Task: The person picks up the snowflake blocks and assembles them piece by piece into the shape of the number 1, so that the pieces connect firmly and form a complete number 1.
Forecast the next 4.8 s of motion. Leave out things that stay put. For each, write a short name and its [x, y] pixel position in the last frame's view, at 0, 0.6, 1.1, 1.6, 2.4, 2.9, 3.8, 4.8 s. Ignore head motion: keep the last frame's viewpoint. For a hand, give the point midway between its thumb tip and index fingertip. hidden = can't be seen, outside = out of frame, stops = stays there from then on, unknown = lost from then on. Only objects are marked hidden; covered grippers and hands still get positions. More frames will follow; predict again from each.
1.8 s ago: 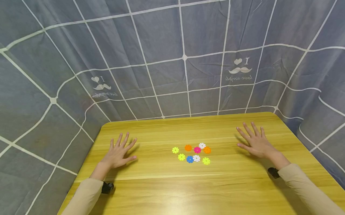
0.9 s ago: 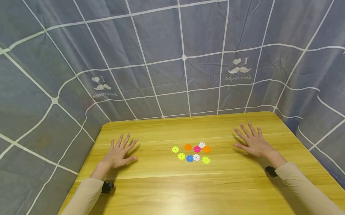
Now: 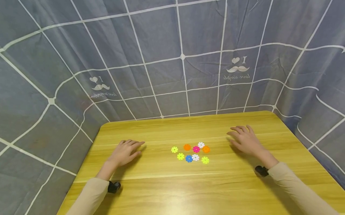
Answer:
orange snowflake block: [187, 147] [187, 147] [187, 147] [187, 147] [187, 146] [187, 145] [186, 140] [186, 141]
orange snowflake block: [206, 149] [206, 149] [206, 149] [206, 148] [206, 148] [205, 148] [196, 135] [191, 136]
left hand: [141, 148] [154, 145] [170, 144] [182, 145] [186, 147] [187, 145] [186, 139] [185, 139]
right hand: [227, 137] [215, 139] [205, 146] [203, 148] [206, 150] [206, 147] [195, 135] [191, 136]

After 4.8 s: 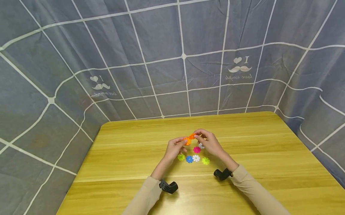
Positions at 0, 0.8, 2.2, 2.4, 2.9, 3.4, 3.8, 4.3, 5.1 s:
orange snowflake block: [187, 141] [187, 141] [186, 142] [186, 142] [185, 142] [181, 143] [177, 145] [175, 148] [174, 150]
orange snowflake block: [192, 137] [191, 138] [190, 139] [190, 139] [188, 140] [184, 141] [180, 142] [179, 145] [177, 146]
left hand: [186, 140] [185, 139] [185, 140] [185, 141] [186, 142] [182, 143] [178, 144] [176, 147] [175, 147]
right hand: [192, 136] [191, 137] [191, 139] [191, 139] [190, 139] [194, 142] [200, 150] [204, 160] [204, 160]

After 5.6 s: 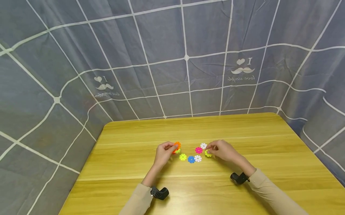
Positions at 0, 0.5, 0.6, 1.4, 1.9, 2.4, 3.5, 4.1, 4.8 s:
yellow-green snowflake block: [208, 153] [203, 144] [201, 143] [189, 140] stops
left hand: [176, 146] [178, 147] [178, 147] [181, 147] [182, 148] [182, 148] [183, 147] [183, 148] [184, 145]
right hand: [205, 151] [201, 143] [199, 142] [189, 139] [188, 140] [187, 141] [189, 140] [188, 142] [187, 139]

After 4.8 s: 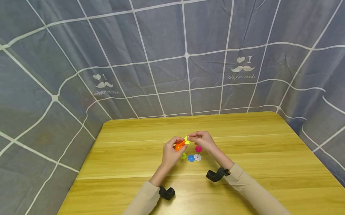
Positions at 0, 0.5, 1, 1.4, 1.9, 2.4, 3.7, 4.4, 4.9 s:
orange snowflake block: [177, 147] [174, 147] [166, 147] [164, 148] [163, 148] [162, 148] [164, 150] [167, 152] [167, 152]
orange snowflake block: [182, 143] [178, 143] [170, 143] [167, 144] [167, 144] [166, 145] [168, 147] [170, 148] [171, 149]
yellow-green snowflake block: [187, 140] [183, 140] [174, 139] [172, 140] [172, 140] [171, 140] [173, 142] [176, 144] [177, 145]
yellow-green snowflake block: [184, 156] [184, 156] [184, 156] [184, 156] [182, 156] [182, 156] [184, 145] [183, 140] [183, 142]
left hand: [184, 143] [181, 143] [173, 142] [171, 142] [170, 142] [170, 143] [172, 145] [175, 147] [176, 148]
right hand: [186, 138] [186, 137] [183, 147] [180, 153] [179, 156] [180, 157] [183, 144] [182, 139] [182, 139]

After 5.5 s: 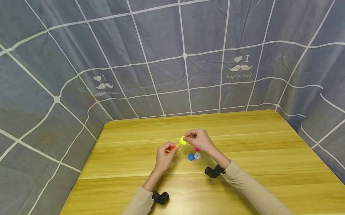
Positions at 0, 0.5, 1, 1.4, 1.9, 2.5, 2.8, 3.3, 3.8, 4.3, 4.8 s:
orange snowflake block: [168, 151] [169, 151] [169, 150] [169, 149] [170, 148] [171, 149] [173, 150] [172, 150] [168, 149] [162, 148] [161, 148]
orange snowflake block: [172, 148] [172, 148] [175, 152] [173, 146] [173, 146] [174, 146] [176, 147] [176, 147] [172, 146] [164, 145] [163, 146]
yellow-green snowflake block: [177, 145] [178, 145] [179, 142] [178, 143] [178, 143] [180, 144] [181, 144] [179, 145] [175, 144] [166, 142] [166, 143]
yellow-green snowflake block: [183, 140] [183, 140] [183, 137] [183, 139] [184, 140] [185, 140] [185, 141] [184, 142] [180, 141] [171, 138] [171, 139]
left hand: [177, 148] [177, 147] [177, 145] [178, 145] [179, 145] [180, 146] [181, 146] [180, 145] [176, 144] [169, 141] [169, 141]
right hand: [182, 138] [182, 138] [183, 136] [183, 137] [184, 139] [185, 139] [185, 139] [183, 140] [182, 139] [180, 143] [175, 146]

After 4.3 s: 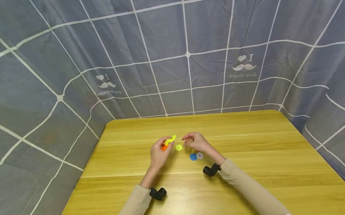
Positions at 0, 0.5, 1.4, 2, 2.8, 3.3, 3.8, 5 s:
orange snowflake block: [164, 148] [163, 148] [163, 149] [164, 149] [166, 149] [168, 149] [169, 150] [171, 152]
orange snowflake block: [166, 145] [166, 146] [165, 146] [166, 147] [168, 146] [170, 147] [171, 148] [174, 150]
yellow-green snowflake block: [168, 142] [169, 143] [168, 143] [169, 144] [171, 144] [173, 145] [175, 146] [176, 149]
yellow-green snowflake block: [173, 138] [174, 138] [173, 139] [174, 139] [177, 141] [178, 141] [180, 142] [182, 145]
yellow-green snowflake block: [178, 148] [178, 148] [179, 146] [183, 147] [186, 139] [187, 137] [186, 139] [187, 142]
left hand: [171, 141] [172, 141] [171, 141] [172, 142] [175, 143] [177, 145] [179, 145] [182, 147]
right hand: [183, 143] [177, 146] [178, 148] [181, 145] [186, 138] [186, 135] [185, 137] [187, 140]

